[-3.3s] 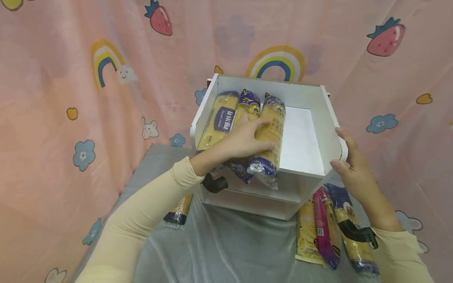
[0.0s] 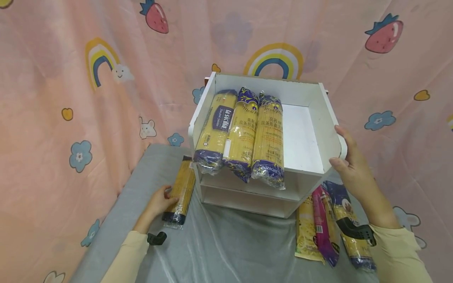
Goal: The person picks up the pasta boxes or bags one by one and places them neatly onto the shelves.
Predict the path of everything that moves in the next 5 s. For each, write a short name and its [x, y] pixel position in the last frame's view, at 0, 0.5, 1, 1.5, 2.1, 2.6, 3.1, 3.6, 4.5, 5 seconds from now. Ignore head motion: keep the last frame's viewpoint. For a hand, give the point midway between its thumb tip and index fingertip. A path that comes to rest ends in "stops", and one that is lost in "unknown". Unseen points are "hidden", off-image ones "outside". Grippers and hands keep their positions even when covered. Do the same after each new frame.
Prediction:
La Sicilia spaghetti bag with dark navy ends: [180, 193] [180, 193] [173, 182] [159, 150] [165, 93] [199, 81] [238, 85] [254, 113] [256, 114] [287, 108]
left hand: [181, 191] [182, 189] [173, 178] [161, 151] [156, 84] [194, 75] [233, 83] [254, 109] [257, 118] [285, 115]

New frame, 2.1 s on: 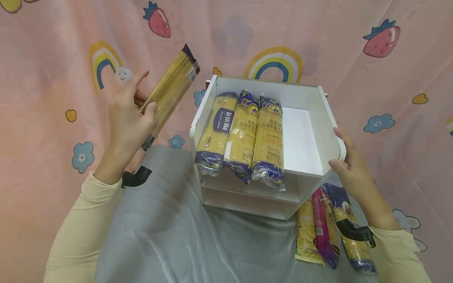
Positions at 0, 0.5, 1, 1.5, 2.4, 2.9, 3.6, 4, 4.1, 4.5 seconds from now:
La Sicilia spaghetti bag with dark navy ends: [168, 94] [201, 83] [238, 86] [253, 115] [256, 115] [287, 110] [297, 128] [297, 131] [299, 132] [306, 139]
left hand: [158, 87] [196, 78] [234, 85] [254, 111] [258, 120] [285, 117] [304, 136] [301, 150] [303, 151] [316, 165]

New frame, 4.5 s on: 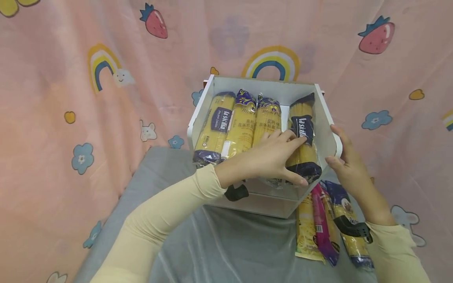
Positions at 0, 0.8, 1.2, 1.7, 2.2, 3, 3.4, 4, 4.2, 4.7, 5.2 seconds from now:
blue and yellow Ankara spaghetti bag: [346, 222] [346, 222] [346, 222] [346, 222] [346, 222] [346, 222] [346, 222] [347, 221] [347, 221] [349, 220] [353, 214]
left hand: [313, 162] [312, 161] [294, 138] [223, 120] [211, 126] stops
right hand: [333, 139] [332, 138] [332, 138] [331, 138] [332, 138] [361, 175] [361, 208] [356, 223] [356, 223] [358, 221] [365, 218]

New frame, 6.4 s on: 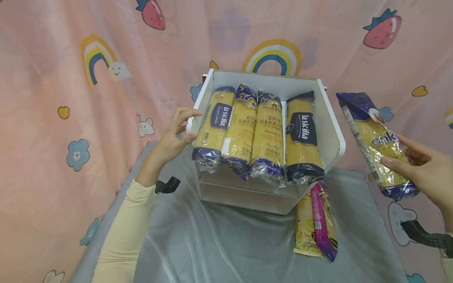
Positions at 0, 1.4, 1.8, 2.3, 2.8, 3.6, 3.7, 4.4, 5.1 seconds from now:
blue and yellow Ankara spaghetti bag: [377, 145] [335, 108] [322, 129] [307, 147] [296, 159] [291, 187] [290, 191] [274, 217] [272, 209]
right hand: [394, 145] [360, 109] [348, 131] [336, 151] [327, 162] [321, 190] [319, 193] [298, 216] [287, 207]

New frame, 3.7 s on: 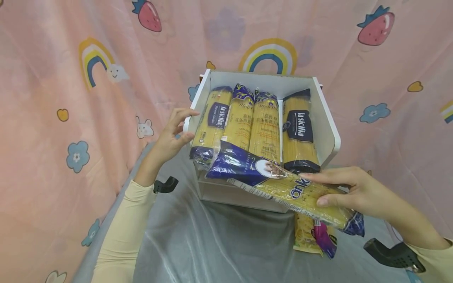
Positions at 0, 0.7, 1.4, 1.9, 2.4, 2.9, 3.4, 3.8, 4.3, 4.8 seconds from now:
blue and yellow Ankara spaghetti bag: [285, 187] [271, 214] [269, 206] [260, 199] [244, 199] [229, 207] [228, 208] [228, 208] [226, 213] [227, 189]
right hand: [315, 189] [295, 213] [285, 205] [272, 198] [254, 195] [248, 198] [240, 221] [230, 236] [227, 243] [231, 213]

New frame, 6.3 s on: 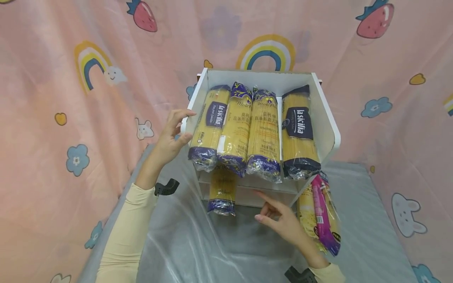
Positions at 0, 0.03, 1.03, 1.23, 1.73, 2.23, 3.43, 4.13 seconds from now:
pink spaghetti bag: [325, 213] [325, 213] [325, 212] [325, 212] [335, 212] [353, 188] [358, 110] [318, 138]
right hand: [263, 202] [267, 202] [335, 212] [334, 214] [347, 216] [366, 195] [389, 126] [360, 150]

